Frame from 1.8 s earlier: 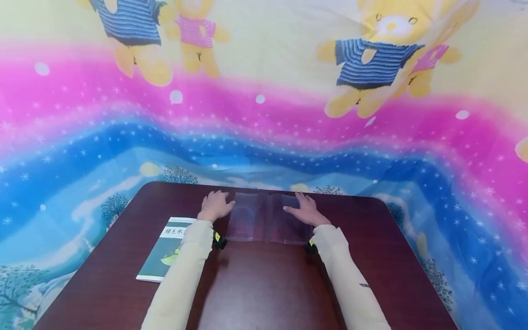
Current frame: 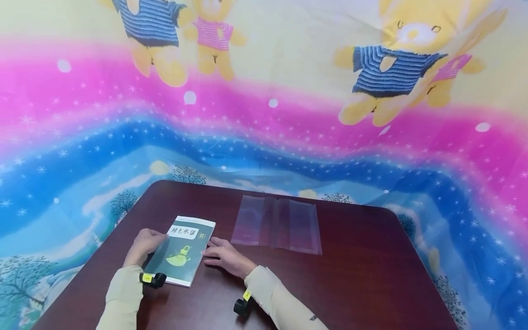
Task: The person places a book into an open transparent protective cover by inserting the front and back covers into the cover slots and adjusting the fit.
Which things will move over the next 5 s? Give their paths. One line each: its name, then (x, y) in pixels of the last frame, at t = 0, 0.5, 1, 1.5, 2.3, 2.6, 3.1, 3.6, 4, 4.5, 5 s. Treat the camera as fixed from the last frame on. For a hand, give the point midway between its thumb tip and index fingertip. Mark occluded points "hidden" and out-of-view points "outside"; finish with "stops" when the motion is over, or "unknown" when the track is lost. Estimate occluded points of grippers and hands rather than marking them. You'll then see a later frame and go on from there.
green paperback book: (181, 250) (178, 250) (183, 244) (192, 235) (231, 234) (245, 234) (270, 231) (289, 227) (298, 223) (304, 218) (303, 217)
left hand: (165, 240) (162, 236) (169, 229) (178, 222) (213, 223) (228, 222) (251, 222) (266, 225) (277, 221) (284, 219) (285, 219)
right hand: (208, 246) (207, 246) (199, 247) (211, 236) (247, 231) (261, 231) (286, 227) (303, 224) (312, 222) (318, 218) (317, 219)

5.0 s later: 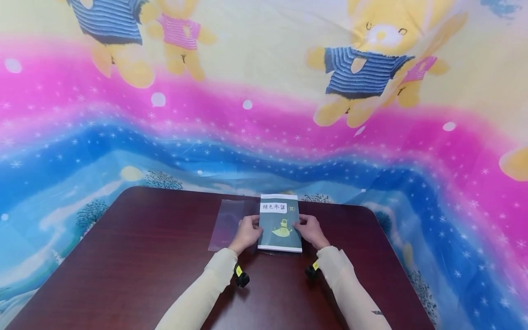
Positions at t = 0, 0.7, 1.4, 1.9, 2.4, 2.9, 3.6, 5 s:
left hand: (264, 222) (264, 225) (262, 236) (262, 235) (263, 238) (242, 217) stops
right hand: (297, 220) (294, 223) (294, 225) (294, 228) (295, 226) (294, 225) (282, 214) unknown

